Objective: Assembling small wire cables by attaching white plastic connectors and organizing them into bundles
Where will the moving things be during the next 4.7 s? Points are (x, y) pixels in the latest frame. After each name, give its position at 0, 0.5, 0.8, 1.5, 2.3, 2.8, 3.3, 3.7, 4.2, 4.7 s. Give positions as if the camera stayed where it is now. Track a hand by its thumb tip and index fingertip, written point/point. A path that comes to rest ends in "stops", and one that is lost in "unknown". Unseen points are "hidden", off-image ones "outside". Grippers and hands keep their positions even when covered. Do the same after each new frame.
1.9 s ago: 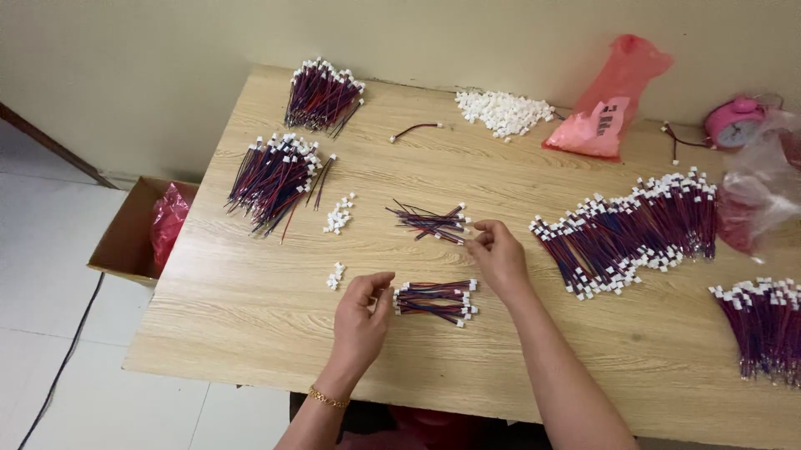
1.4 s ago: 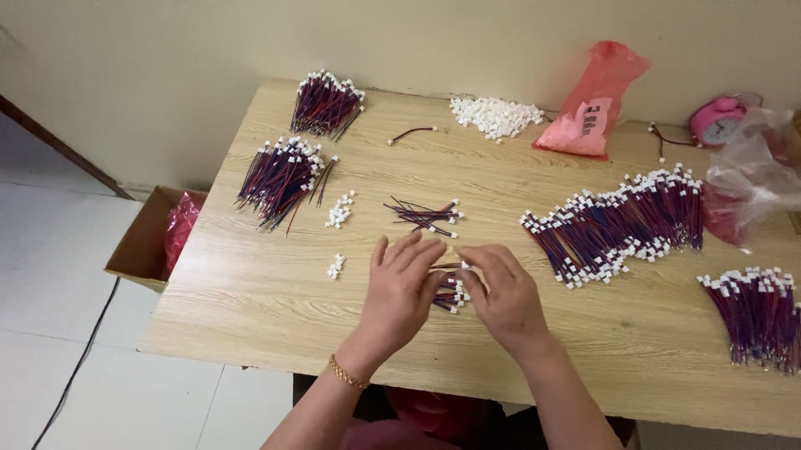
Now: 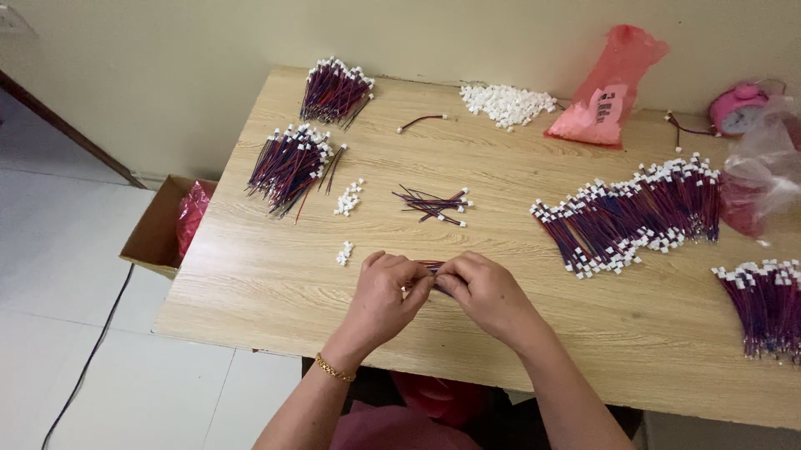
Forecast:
red and blue wire cable with white connector: (434, 275) (433, 272) (432, 271) (402, 270) (420, 270) (433, 272) stops
small white plastic connector: hidden hidden hidden (346, 242) (406, 258) (419, 266) (423, 271) (423, 271) (425, 274) hidden
left hand: (432, 280)/(430, 281) (431, 272)/(434, 267) (423, 268)/(424, 269) (352, 250)/(346, 235) (403, 260)/(405, 252) (419, 270)/(419, 257) (419, 271)/(423, 261) (420, 273)/(423, 262) (423, 272)/(429, 261) (427, 276)/(431, 267)

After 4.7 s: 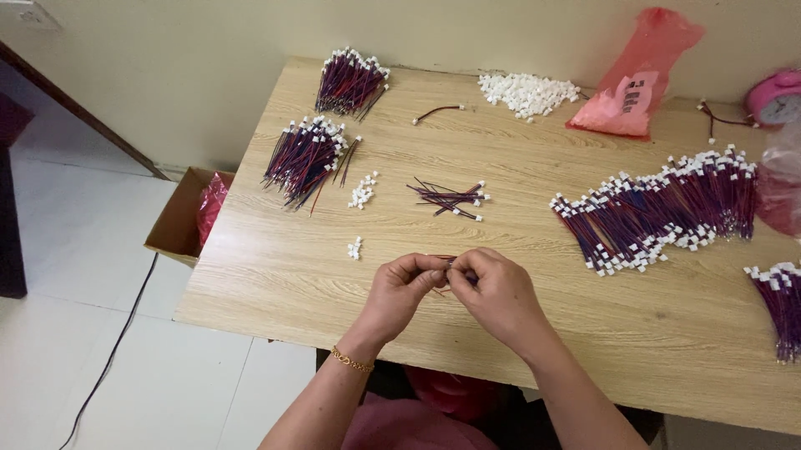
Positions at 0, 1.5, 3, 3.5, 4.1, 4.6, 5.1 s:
red and blue wire cable with white connector: hidden hidden (390, 235) (418, 245) (446, 259) (438, 262) (436, 262)
left hand: (442, 272)/(446, 263) (441, 265)/(445, 257) (415, 257)/(420, 247) (448, 274)/(453, 262) (422, 261)/(426, 263) (431, 267)/(432, 269) (416, 252)/(412, 234)
right hand: (452, 271)/(453, 274) (451, 270)/(455, 277) (434, 265)/(423, 257) (457, 263)/(453, 250) (474, 259)/(466, 253) (443, 268)/(446, 263) (447, 267)/(449, 267)

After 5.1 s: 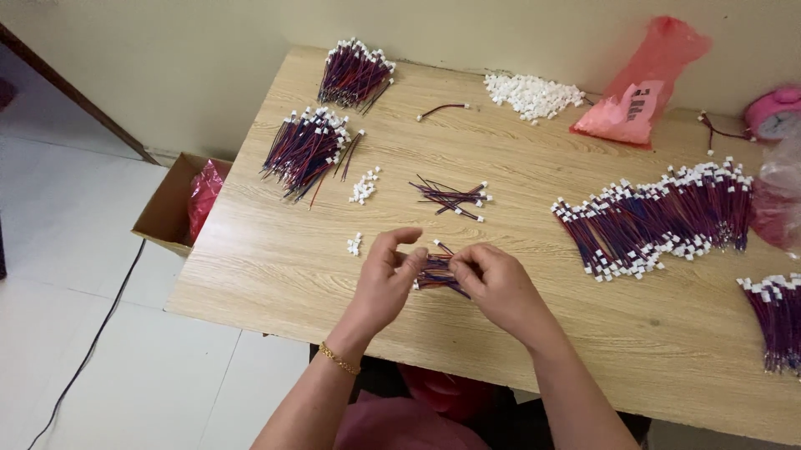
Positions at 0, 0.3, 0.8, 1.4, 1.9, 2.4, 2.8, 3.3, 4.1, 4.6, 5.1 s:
red and blue wire cable with white connector: (441, 262) (441, 260) (436, 268) (442, 268) (442, 267) (448, 269) (448, 270) (447, 270) (450, 273) (446, 271) (451, 278)
small white plastic connector: hidden hidden hidden hidden (419, 254) (433, 265) (436, 267) (434, 267) (440, 272) (439, 269) (433, 262)
left hand: (421, 251)/(416, 233) (434, 258)/(437, 261) (429, 267)/(429, 270) (360, 240)/(357, 236) (419, 258)/(415, 246) (432, 267)/(434, 256) (434, 267)/(438, 257) (429, 267)/(435, 258) (435, 272)/(440, 261) (439, 268)/(442, 259) (430, 261)/(436, 252)

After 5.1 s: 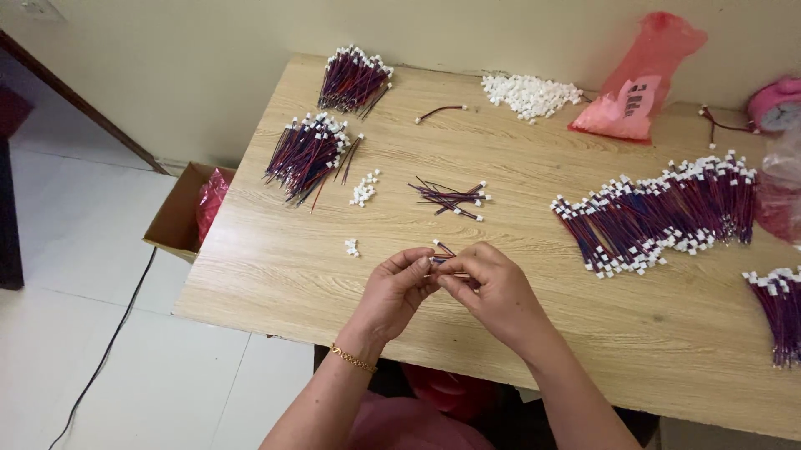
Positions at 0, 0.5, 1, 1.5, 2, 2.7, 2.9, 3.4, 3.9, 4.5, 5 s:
red and blue wire cable with white connector: (448, 275) (450, 269) (450, 269) (442, 257) hidden hidden hidden hidden hidden hidden hidden
red and blue wire cable with white connector: hidden hidden hidden hidden (454, 193) (446, 223) (444, 234) (465, 234) (441, 256) (436, 251) (434, 253)
left hand: (428, 258)/(434, 250) (432, 262)/(435, 254) (432, 262)/(436, 255) (424, 266)/(426, 260) (408, 258)/(412, 251) (455, 236)/(449, 204) (454, 239)/(462, 228) (426, 249)/(430, 248) (433, 258)/(436, 257) (430, 252)/(435, 250) (427, 253)/(432, 255)
right hand: (446, 279)/(440, 271) (448, 269)/(454, 271) (448, 267)/(453, 271) (458, 253)/(459, 248) (486, 199)/(484, 190) (465, 225)/(463, 199) (461, 233)/(460, 209) (509, 229)/(513, 201) (446, 257)/(438, 256) (443, 251)/(439, 250) (443, 251)/(442, 253)

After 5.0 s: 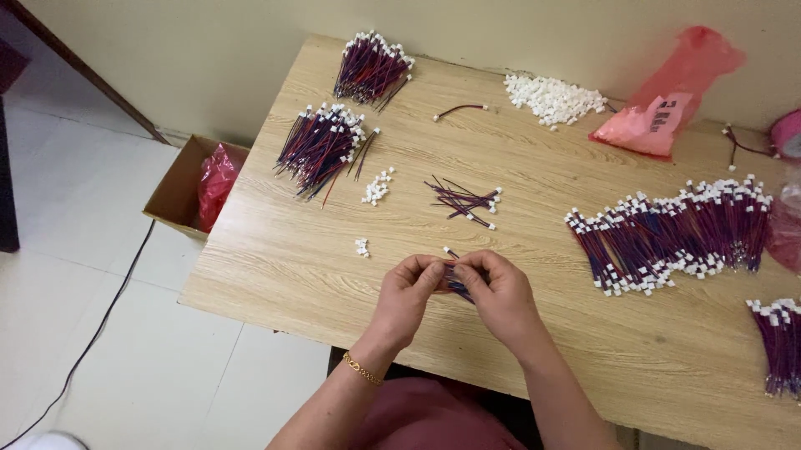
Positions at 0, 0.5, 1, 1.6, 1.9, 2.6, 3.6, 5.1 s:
red and blue wire cable with white connector: (449, 266) (447, 271) (438, 276) (434, 270) (433, 266) (435, 275) (438, 278) (439, 271)
small white plastic connector: hidden hidden hidden hidden (369, 239) (423, 271) (431, 277) (427, 264)
left hand: (442, 265)/(446, 266) (437, 269)/(443, 275) (412, 272)/(405, 248) (360, 243)/(359, 240) (371, 245)/(370, 237) (419, 274)/(422, 263) (430, 277)/(434, 267) (424, 265)/(428, 257)
right hand: (459, 267)/(458, 268) (453, 275)/(452, 274) (441, 276)/(442, 274) (436, 271)/(434, 270) (433, 268)/(430, 268) (436, 281)/(439, 285) (439, 282)/(442, 285) (436, 279)/(437, 277)

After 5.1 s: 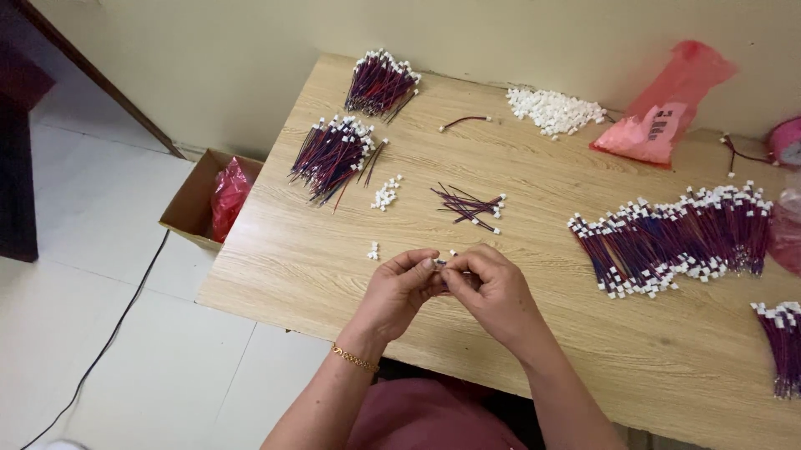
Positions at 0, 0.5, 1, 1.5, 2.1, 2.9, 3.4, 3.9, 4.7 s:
red and blue wire cable with white connector: (471, 217) (471, 217) (471, 217) (472, 215) (484, 202) (483, 232) (476, 263) (477, 257) (451, 264)
left hand: (432, 262)/(436, 255) (433, 264)/(438, 256) (447, 267)/(448, 259) (435, 268)/(434, 255) (423, 255)/(427, 237) (444, 263)/(440, 238) (470, 265)/(479, 261) (438, 269)/(441, 268) (442, 263)/(444, 259)
right hand: (444, 272)/(445, 270) (452, 271)/(457, 276) (452, 268)/(453, 273) (497, 233)/(500, 225) (521, 205)/(520, 197) (520, 234)/(520, 225) (483, 267)/(480, 255) (512, 248)/(517, 235) (463, 268)/(459, 270)

